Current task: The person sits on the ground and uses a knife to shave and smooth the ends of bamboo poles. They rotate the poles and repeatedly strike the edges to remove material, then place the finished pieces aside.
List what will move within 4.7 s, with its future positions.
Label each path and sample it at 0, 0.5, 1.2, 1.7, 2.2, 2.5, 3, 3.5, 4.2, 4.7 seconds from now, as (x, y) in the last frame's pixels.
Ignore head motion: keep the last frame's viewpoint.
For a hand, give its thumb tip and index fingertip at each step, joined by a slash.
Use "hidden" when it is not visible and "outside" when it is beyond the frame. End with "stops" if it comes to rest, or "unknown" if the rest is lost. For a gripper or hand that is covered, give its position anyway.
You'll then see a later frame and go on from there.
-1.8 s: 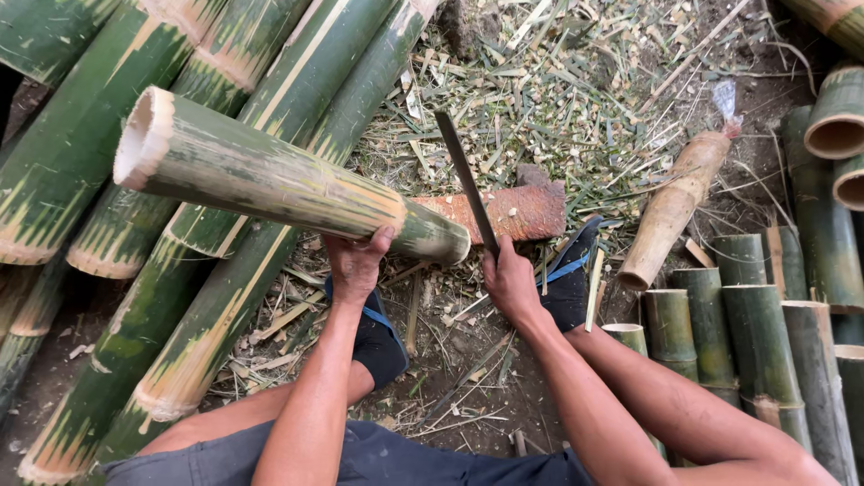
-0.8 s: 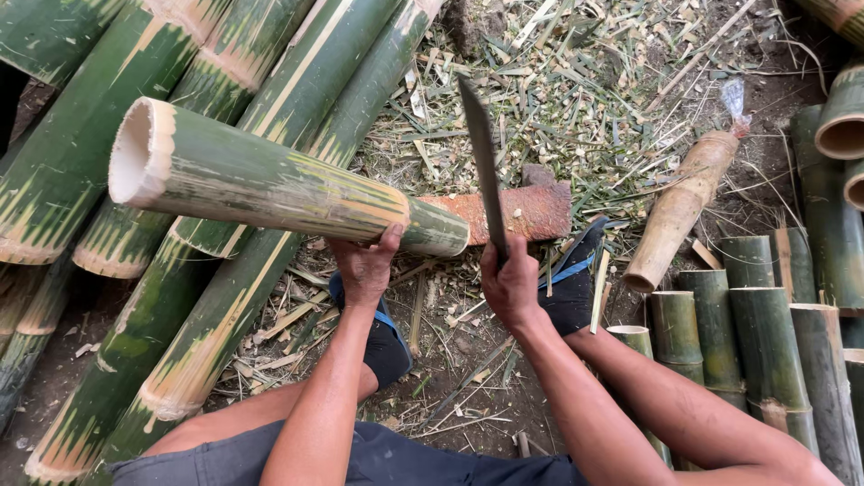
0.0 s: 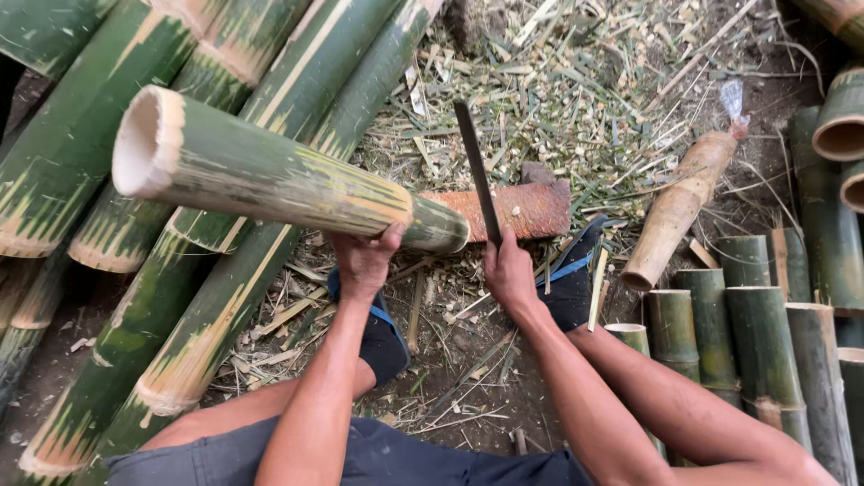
green bamboo tube with pale shaved streaks: (288, 185) (289, 190) (288, 188) (289, 188) (288, 191) (290, 192) (286, 191) (287, 192) (296, 182) (305, 182)
machete with blue handle: (482, 189) (470, 214) (478, 235) (470, 217) (468, 212) (482, 177) (475, 191) (477, 237) (470, 213) (481, 215)
left hand: (402, 231)/(375, 202) (396, 241)/(369, 201) (391, 223)/(335, 194) (395, 228)/(332, 197) (391, 226)/(328, 198) (387, 231)/(347, 199) (385, 232)/(346, 201) (379, 223)/(324, 197) (396, 228)/(345, 192) (406, 235)/(357, 192)
right hand: (492, 245)/(502, 239) (485, 256)/(492, 245) (485, 274)/(495, 272) (482, 251)/(491, 252) (481, 252)/(489, 247) (490, 249)/(498, 248) (489, 254)/(498, 252) (479, 274)/(489, 270) (485, 256)/(492, 251) (487, 255)/(495, 249)

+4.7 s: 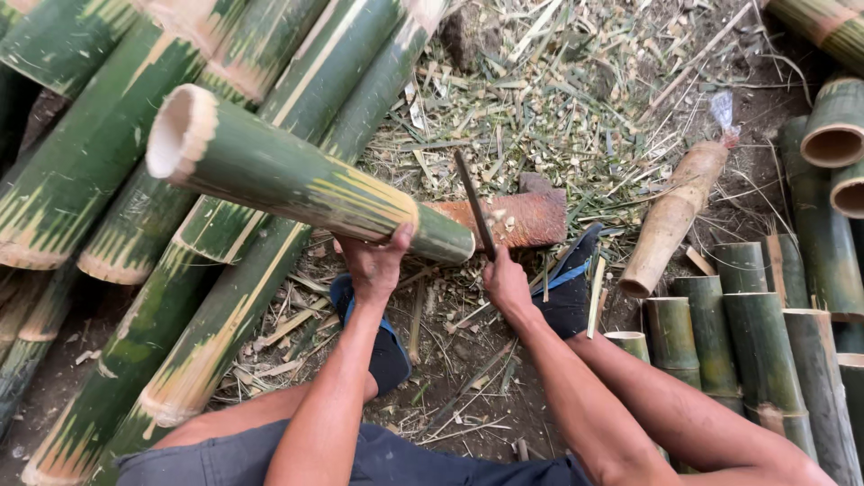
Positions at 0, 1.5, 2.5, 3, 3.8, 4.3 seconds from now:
green bamboo tube with pale shaved streaks: (311, 186) (299, 190) (309, 194) (317, 201) (695, 240) outside
machete with blue handle: (481, 219) (483, 189) (475, 199) (483, 242) (488, 274) (488, 274)
left hand: (408, 236)/(360, 196) (399, 232)/(349, 204) (405, 241)/(377, 207) (376, 247)/(378, 218) (633, 277)/(600, 226) (683, 333)/(667, 308)
right hand: (487, 258)/(495, 252) (495, 260)/(504, 260) (491, 255)/(500, 253) (486, 282)/(497, 278) (634, 372)/(611, 326) (782, 386)/(755, 361)

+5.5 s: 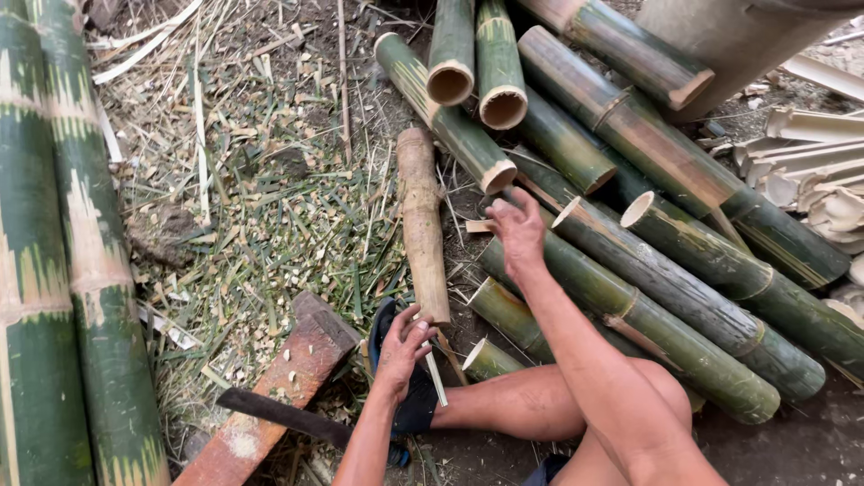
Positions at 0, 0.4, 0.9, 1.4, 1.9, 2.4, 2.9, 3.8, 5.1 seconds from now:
machete with blue handle: (308, 424) (308, 424) (308, 424) (308, 424) (308, 424) (301, 406) (308, 416) (33, 472) (121, 438)
dull olive-green bamboo tube: (556, 135) (556, 135) (524, 190) (478, 341) outside outside outside outside outside
left hand: (422, 323)/(416, 308) (421, 343)/(417, 327) (465, 348)/(450, 315) (512, 363)/(470, 315) outside outside outside outside outside
right hand: (498, 206)/(520, 189) (566, 164)/(587, 167) (542, 243)/(555, 258) (502, 452)/(509, 441) (370, 414)/(379, 403) (344, 443)/(352, 416) (343, 447)/(363, 423) outside outside/(240, 476)

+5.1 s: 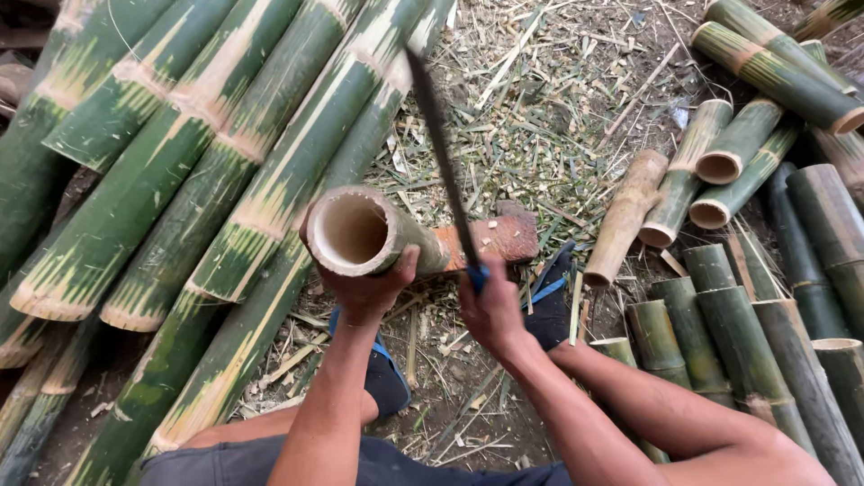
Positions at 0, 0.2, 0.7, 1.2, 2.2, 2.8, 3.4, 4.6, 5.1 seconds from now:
machete with blue handle: (452, 189) (478, 267) (468, 254) (442, 223) (475, 256) (479, 287) (436, 275) (442, 250) (424, 254)
dull olive-green bamboo tube: (389, 240) (388, 264) (393, 226) (400, 227) (403, 224) (372, 209) (387, 227) (373, 218) (353, 228)
left hand: (412, 250)/(325, 208) (401, 248)/(322, 210) (417, 229)/(330, 185) (432, 231)/(349, 192) (412, 217)/(348, 182) (356, 208)/(269, 154) (375, 214)/(297, 174) (368, 199)/(271, 180) (348, 202)/(245, 204)
right hand: (470, 283)/(480, 268) (479, 292)/(490, 281) (469, 279)/(481, 270) (453, 277)/(468, 259) (476, 300)/(488, 292) (489, 325)/(500, 312) (456, 317)/(457, 323) (459, 283)/(460, 297) (440, 296)/(442, 312)

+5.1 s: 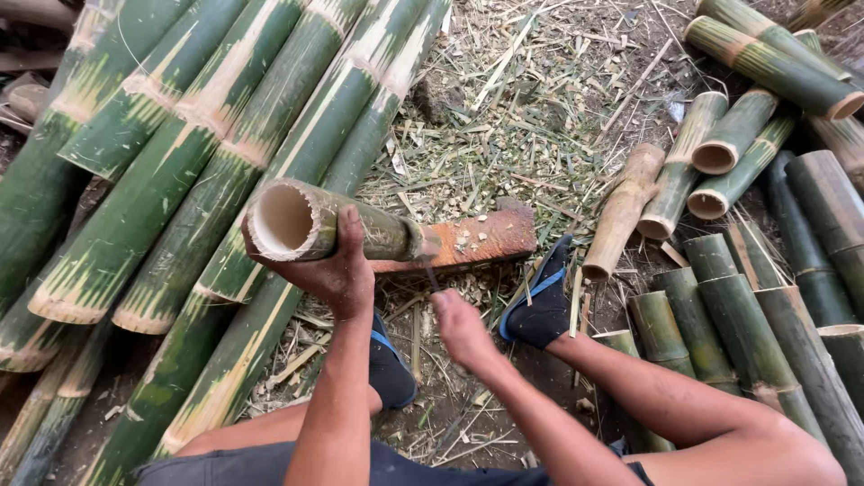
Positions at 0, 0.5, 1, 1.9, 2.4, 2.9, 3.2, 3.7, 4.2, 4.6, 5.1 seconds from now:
machete with blue handle: (425, 257) (454, 296) (425, 272) (433, 253) (427, 228) (459, 262) (463, 276) (458, 260) (453, 256) (401, 258) (385, 248)
dull olive-green bamboo tube: (351, 231) (343, 230) (359, 234) (344, 220) (351, 227) (340, 223) (339, 225) (348, 241) (343, 247) (336, 232) (339, 237)
left hand: (346, 206)/(249, 211) (325, 210)/(242, 216) (346, 241)/(257, 208) (339, 217)/(254, 208) (347, 216)/(261, 201) (306, 228)/(228, 201) (290, 222)/(222, 200) (318, 261)/(256, 199) (308, 267)/(237, 217) (306, 240)/(233, 216) (303, 237)/(231, 223)
right hand: (443, 298)/(445, 314) (465, 323)/(466, 334) (448, 312)/(454, 326) (444, 280)/(450, 300) (451, 274)/(455, 295) (477, 295)/(480, 316) (461, 309)/(472, 324) (464, 281)/(467, 315) (455, 279)/(455, 306) (427, 302)/(426, 318) (426, 307)/(427, 320)

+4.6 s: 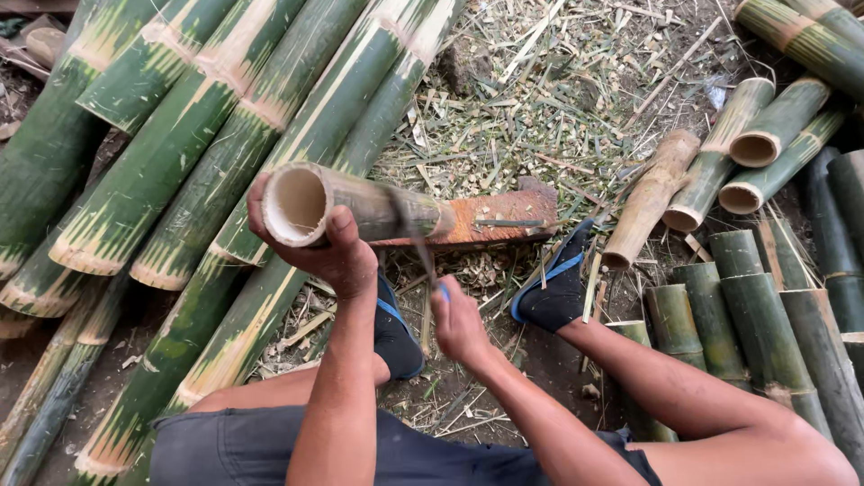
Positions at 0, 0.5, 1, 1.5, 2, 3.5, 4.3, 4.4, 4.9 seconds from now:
machete with blue handle: (419, 243) (403, 232) (488, 268) (437, 218) (434, 218) (447, 261) (492, 257) (493, 257) (455, 207)
dull olive-green bamboo tube: (365, 211) (367, 216) (368, 216) (408, 208) (405, 198) (402, 199) (388, 199) stops
left hand: (336, 216)/(264, 187) (333, 212)/(261, 194) (310, 220)/(236, 204) (392, 230)/(311, 167) (389, 205)/(318, 151) (391, 189)/(309, 173) (352, 197)/(266, 170) (363, 201)/(278, 169) (376, 189)/(294, 158)
right hand: (442, 289)/(439, 305) (440, 294)/(439, 307) (496, 300)/(495, 315) (482, 301)/(480, 308) (478, 291)/(481, 299) (464, 299)/(465, 310) (498, 295)/(501, 312) (494, 288)/(500, 301) (469, 261)/(474, 278)

